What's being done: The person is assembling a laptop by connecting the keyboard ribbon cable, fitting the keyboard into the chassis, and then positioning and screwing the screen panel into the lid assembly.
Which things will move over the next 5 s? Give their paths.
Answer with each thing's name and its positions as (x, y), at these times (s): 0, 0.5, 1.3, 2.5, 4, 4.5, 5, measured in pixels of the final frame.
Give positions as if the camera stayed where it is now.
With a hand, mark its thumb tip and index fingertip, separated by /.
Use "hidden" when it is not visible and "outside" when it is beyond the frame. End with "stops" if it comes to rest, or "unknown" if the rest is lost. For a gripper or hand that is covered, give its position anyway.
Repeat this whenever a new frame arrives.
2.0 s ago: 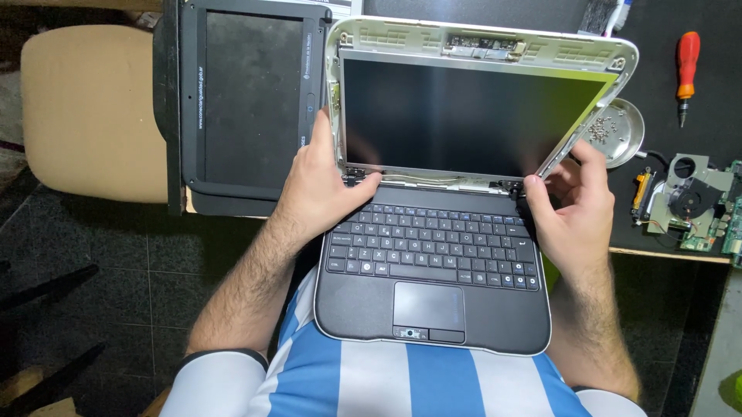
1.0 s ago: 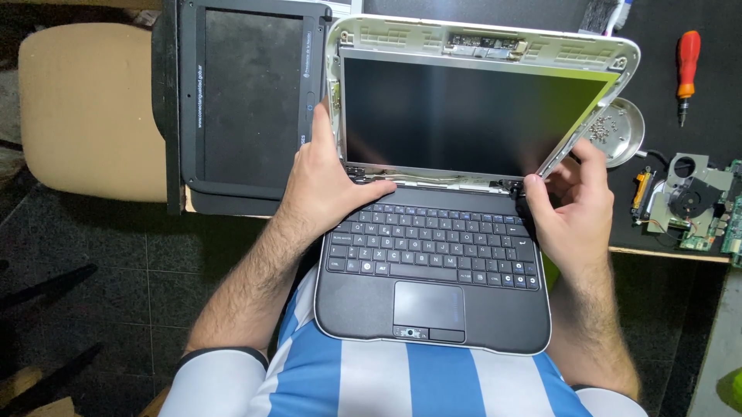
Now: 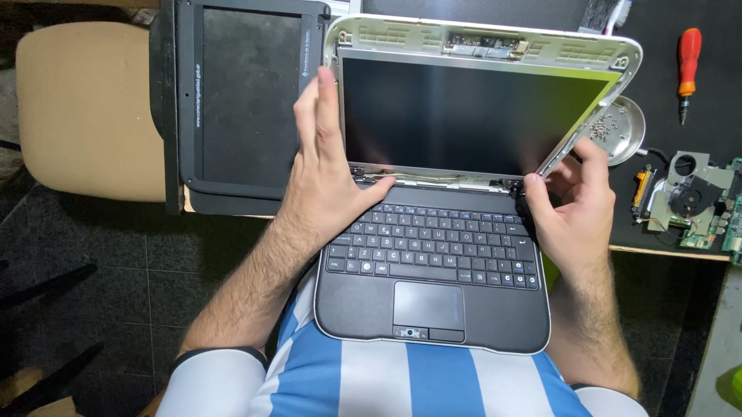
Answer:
left hand: (392, 179)/(322, 75) (400, 173)/(370, 93) (369, 135)/(430, 132) (392, 169)/(320, 69) (355, 178)/(351, 149) (367, 173)/(353, 140) (367, 182)/(357, 143)
right hand: (533, 177)/(561, 138) (533, 177)/(561, 138) (531, 178)/(557, 140) (533, 176)/(558, 138) (527, 178)/(545, 146) (526, 180)/(541, 151) (528, 183)/(537, 144)

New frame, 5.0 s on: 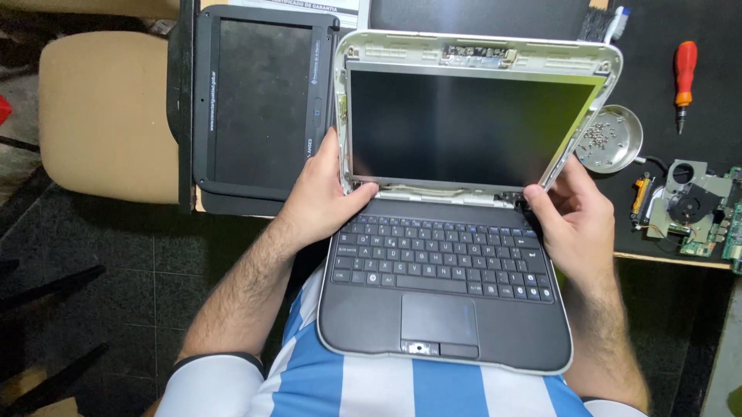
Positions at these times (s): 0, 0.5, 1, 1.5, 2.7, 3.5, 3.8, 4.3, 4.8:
open black and white laptop: (450, 208) (433, 258) (430, 252) (430, 251) (429, 253) (428, 255) (428, 253) (426, 250) (424, 247)
left hand: (372, 184)/(364, 147) (370, 236)/(334, 148) (369, 229)/(347, 158) (340, 262)/(345, 154) (378, 212)/(368, 137) (388, 177)/(381, 114) (394, 174)/(381, 115) (439, 210)/(457, 149) (485, 212)/(500, 162)
right hand: (529, 187)/(538, 150) (511, 241)/(538, 173) (497, 234)/(525, 163) (517, 261)/(528, 175) (515, 295)/(513, 180) (510, 235)/(525, 175) (508, 230)/(525, 174) (520, 218)/(526, 171) (658, 99)/(690, 78)

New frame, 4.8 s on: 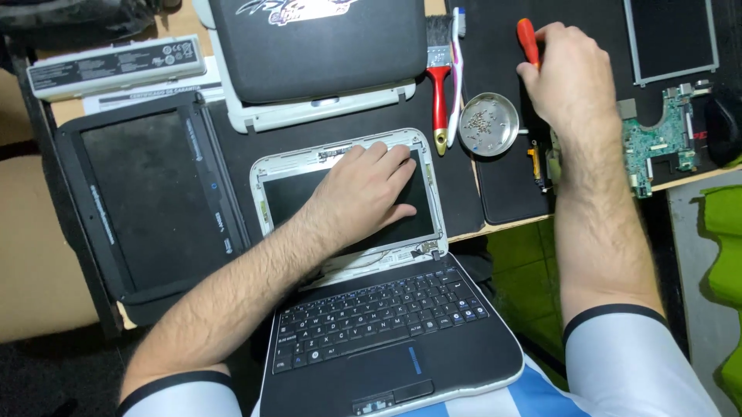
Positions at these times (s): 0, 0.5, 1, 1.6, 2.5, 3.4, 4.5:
red and orange screwdriver: (532, 51) (501, 100) (479, 155) (537, 149) (519, 156) (531, 150) (465, 160)
round metal dish of screws: (488, 124) (481, 122) (470, 155) stops
left hand: (411, 215)/(404, 167) (414, 220)/(412, 164) (420, 222)/(413, 166) (424, 226)/(418, 167) (424, 224)/(419, 167) (423, 221)/(418, 168) (413, 180)/(413, 164)
right hand: (519, 66)/(538, 40) (488, 142)/(505, 112) (462, 187)/(482, 156) (519, 142)/(568, 127) (495, 142)/(536, 132) (502, 138)/(549, 126) (448, 160)/(493, 128)

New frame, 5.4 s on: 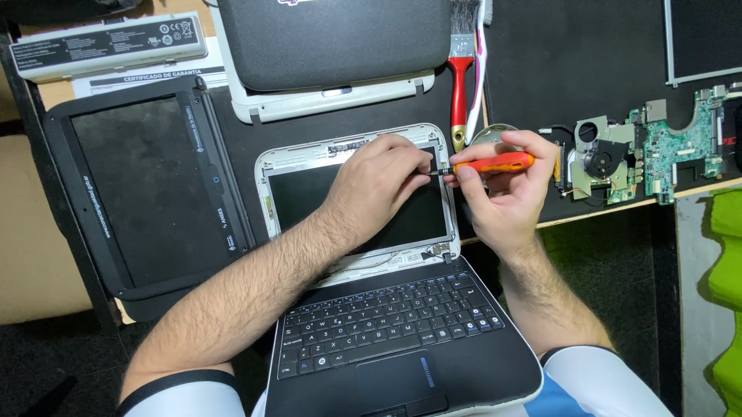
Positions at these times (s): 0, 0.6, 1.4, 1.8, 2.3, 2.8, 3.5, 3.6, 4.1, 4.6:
red and orange screwdriver: (486, 166) (483, 135) (477, 134) (472, 133) (466, 132) (472, 128) (472, 122) (473, 123) (469, 122) (474, 127)
left hand: (425, 175)/(423, 170) (431, 191)/(432, 161) stops
right hand: (463, 164)/(510, 132) (465, 133)/(500, 96) (459, 134)/(486, 97) (463, 137)/(477, 90) (449, 136)/(475, 111) (451, 132)/(492, 113) (460, 129)/(492, 101) (457, 135)/(488, 101) (457, 131)/(488, 95) (454, 130)/(495, 112)

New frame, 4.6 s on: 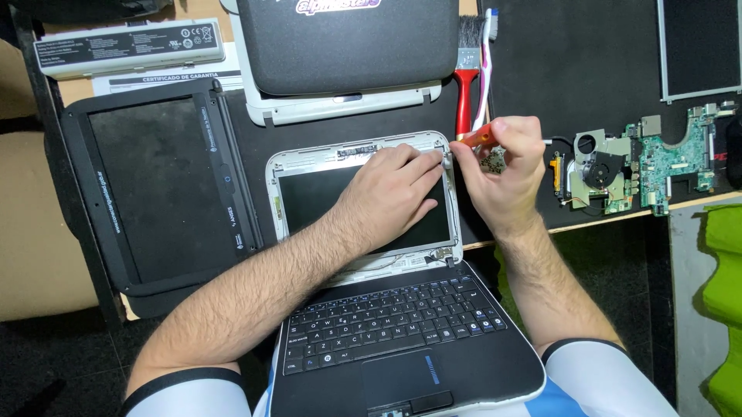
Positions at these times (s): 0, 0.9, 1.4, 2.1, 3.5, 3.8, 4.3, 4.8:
open black and white laptop: (379, 273) (379, 274) (378, 274) (379, 270) (378, 278) (360, 292) stops
red and orange screwdriver: (477, 137) (468, 139) (470, 140) (574, 128) (549, 147) (375, 175) (309, 189) (309, 188)
left hand: (435, 201)/(436, 169) (434, 201)/(438, 169) (433, 200)/(437, 168) (433, 203)/(435, 170) (320, 211)/(326, 193) (295, 251)/(283, 250) (302, 248)/(284, 243) (300, 247)/(285, 250)
right hand: (458, 139)/(497, 123) (458, 141)/(482, 124) (454, 142)/(482, 127) (555, 128)/(632, 104) (535, 147)/(601, 129) (370, 197)/(384, 128) (309, 203)/(310, 146) (310, 206)/(311, 149)

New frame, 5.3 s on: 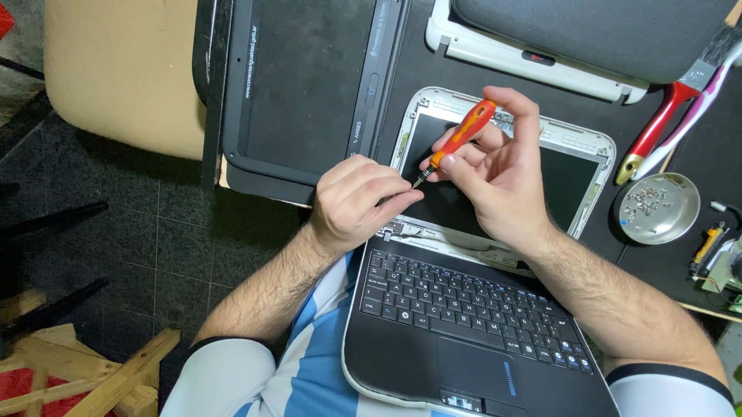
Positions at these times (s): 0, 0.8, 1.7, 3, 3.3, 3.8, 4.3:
open black and white laptop: (470, 258) (459, 258) stops
red and orange screwdriver: (458, 139) (404, 173) (403, 175) (378, 212) stops
left hand: (426, 195)/(408, 188) (373, 214)/(373, 214) (371, 216)/(379, 215) (373, 213)/(366, 215) (372, 209)/(374, 209) stops
right hand: (445, 161)/(482, 98) (393, 192)/(411, 141) (393, 191)/(411, 139) (382, 217)/(367, 214) (386, 224)/(373, 221) (379, 225)/(373, 220) (379, 224)/(372, 224)

